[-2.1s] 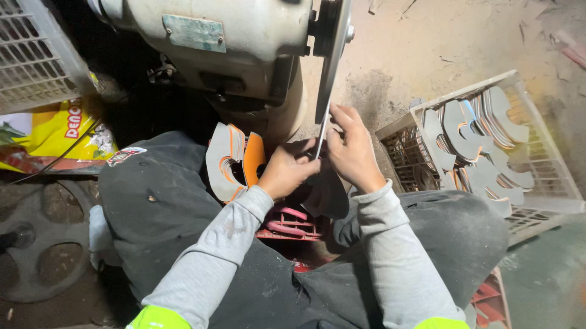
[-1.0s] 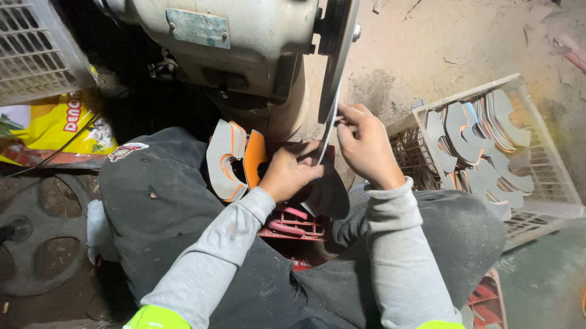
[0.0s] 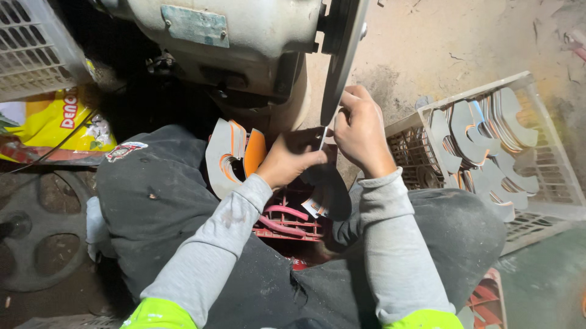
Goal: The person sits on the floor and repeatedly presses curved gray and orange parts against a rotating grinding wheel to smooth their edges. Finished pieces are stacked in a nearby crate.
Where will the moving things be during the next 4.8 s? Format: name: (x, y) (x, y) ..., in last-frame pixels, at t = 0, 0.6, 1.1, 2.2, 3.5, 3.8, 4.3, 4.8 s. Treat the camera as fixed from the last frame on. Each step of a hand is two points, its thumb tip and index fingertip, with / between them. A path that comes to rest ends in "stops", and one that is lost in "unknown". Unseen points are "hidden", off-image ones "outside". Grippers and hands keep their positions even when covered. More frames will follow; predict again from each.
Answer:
pale gray curved plate: (326, 131) (331, 144) (324, 128) (323, 131) (325, 141) (338, 145) (327, 158) (324, 128)
left hand: (326, 159)/(325, 145) (317, 188)/(314, 159) (327, 151)/(324, 143) (323, 158)/(321, 149) (320, 182)/(325, 153) (335, 202)/(325, 179) (326, 184)/(319, 142) (335, 150)/(333, 137)
right hand: (344, 111)/(330, 94) (348, 145)/(333, 137) (327, 109)/(321, 92) (328, 120)/(319, 95) (337, 139)/(324, 110) (345, 184)/(346, 151) (361, 136)/(355, 128) (351, 112)/(334, 92)

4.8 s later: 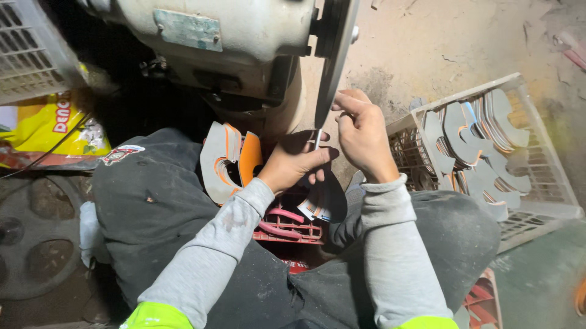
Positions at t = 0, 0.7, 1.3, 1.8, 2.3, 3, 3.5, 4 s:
pale gray curved plate: (320, 133) (316, 147) (316, 142) (320, 134) (322, 140) (315, 143) (320, 136) (318, 146)
left hand: (330, 154)/(328, 141) (326, 183)/(319, 162) (322, 177)/(323, 160) (329, 161)/(328, 143) (324, 179)/(310, 141) (322, 179)/(324, 162) (332, 169)/(324, 159) (319, 184)/(309, 151)
right hand: (346, 117)/(329, 96) (346, 145)/(328, 136) (336, 133)/(322, 120) (344, 118)/(326, 99) (350, 143)/(333, 132) (335, 130)/(322, 123) (345, 123)/(330, 112) (333, 151)/(322, 140)

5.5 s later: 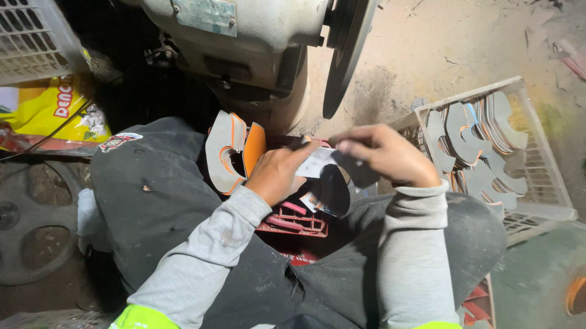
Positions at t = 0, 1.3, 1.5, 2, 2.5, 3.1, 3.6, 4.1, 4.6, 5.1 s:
pale gray curved plate: (320, 160) (354, 95) (357, 97) (352, 127) (337, 111) (338, 163) (344, 167) stops
orange curved plate: (255, 149) (255, 149) (255, 149) (255, 149) (255, 149) (255, 149) (255, 149) (259, 182) (261, 161) (301, 172)
left hand: (302, 179)/(313, 146) (322, 143)/(321, 142) (321, 152)/(324, 147) (311, 176)/(311, 150) (313, 174)/(322, 151) (305, 182)/(296, 160) (264, 141)/(265, 123) (256, 151)/(259, 125) (265, 152)/(270, 121) (288, 151)/(263, 134)
right hand: (346, 149)/(337, 144) (338, 116)/(323, 83) (334, 125)/(322, 92) (347, 140)/(336, 125) (336, 127)/(325, 98) (346, 155)/(345, 148) (334, 158)/(334, 151) (332, 154)/(333, 145) (333, 150)/(335, 141) (331, 163)/(326, 146)

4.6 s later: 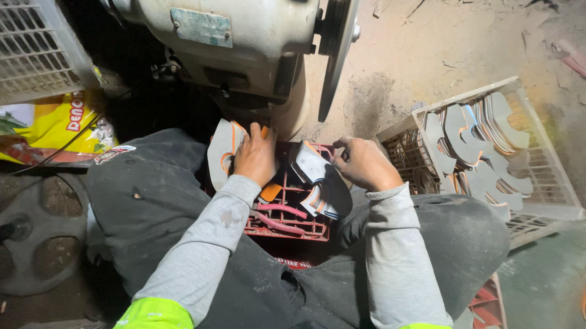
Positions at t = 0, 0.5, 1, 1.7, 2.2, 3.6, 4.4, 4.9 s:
orange curved plate: (263, 169) (298, 179) (335, 127) (323, 126) (329, 136) (321, 140) (322, 132) (327, 163)
left hand: (268, 161)/(273, 131) (290, 159)/(266, 143) (329, 174)/(330, 169) (326, 152)/(321, 150) (316, 178)/(314, 158) (323, 175)/(322, 170) (325, 150)/(320, 148) (331, 215)/(307, 202)
right hand: (334, 157)/(337, 148) (332, 170)/(326, 153) (347, 114)/(342, 103) (338, 107)/(330, 87) (347, 130)/(337, 120) (335, 131)/(328, 114) (337, 120)/(324, 87) (334, 185)/(332, 151)

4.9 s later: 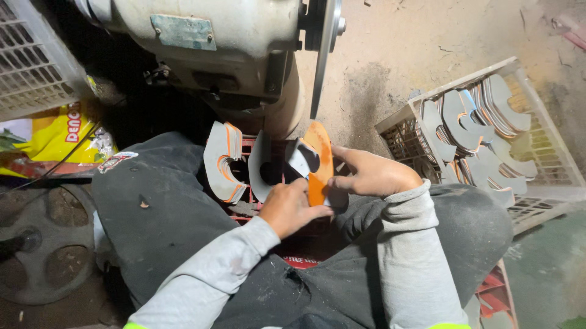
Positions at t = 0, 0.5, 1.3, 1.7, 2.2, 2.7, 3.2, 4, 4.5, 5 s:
orange curved plate: (323, 160) (324, 153) (313, 130) (314, 137) (313, 127) (312, 130) (311, 139) (311, 142) (314, 140) (318, 150)
left hand: (330, 213)/(306, 201) (322, 195)/(310, 146) (319, 152)/(323, 138) (321, 184)/(312, 153) (318, 144)/(319, 136) (323, 151)/(323, 133) (320, 176)/(322, 150) (322, 176)/(314, 154) (322, 178)/(322, 148) (310, 191)/(298, 147)
right hand: (331, 183)/(328, 148) (347, 136)/(343, 134) (337, 118)/(319, 93) (340, 132)/(325, 130) (333, 112)/(326, 111) (335, 111)/(321, 102) (332, 131)/(318, 121) (332, 133)/(318, 122) (332, 127)/(323, 117) (362, 142)/(348, 128)

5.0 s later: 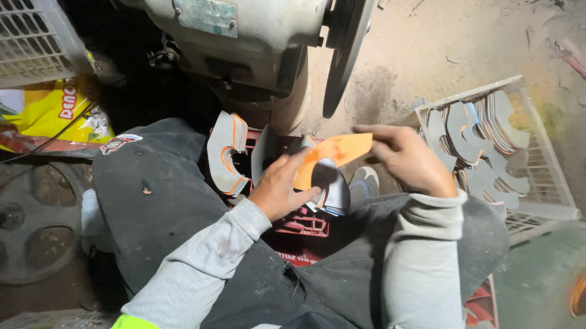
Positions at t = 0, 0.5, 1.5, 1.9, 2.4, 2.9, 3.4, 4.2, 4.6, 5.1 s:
orange curved plate: (328, 151) (333, 143) (323, 128) (323, 127) (328, 145) (325, 129) (331, 152) (340, 134) (323, 126) (335, 142)
left hand: (317, 192)/(307, 147) (315, 178)/(302, 140) (326, 153)/(334, 143) (328, 145)/(333, 141) (323, 185)/(321, 160) (330, 153)/(333, 142) (314, 188)/(309, 160) (332, 181)/(324, 145) (326, 152)/(331, 138) (315, 180)/(314, 152)
right hand: (374, 146)/(360, 131) (350, 157)/(349, 154) (339, 120)/(331, 98) (339, 112)/(330, 89) (349, 154)/(333, 143) (344, 111)/(334, 83) (355, 161)/(337, 144) (343, 127)/(354, 118) (343, 111)/(334, 89) (360, 138)/(345, 135)

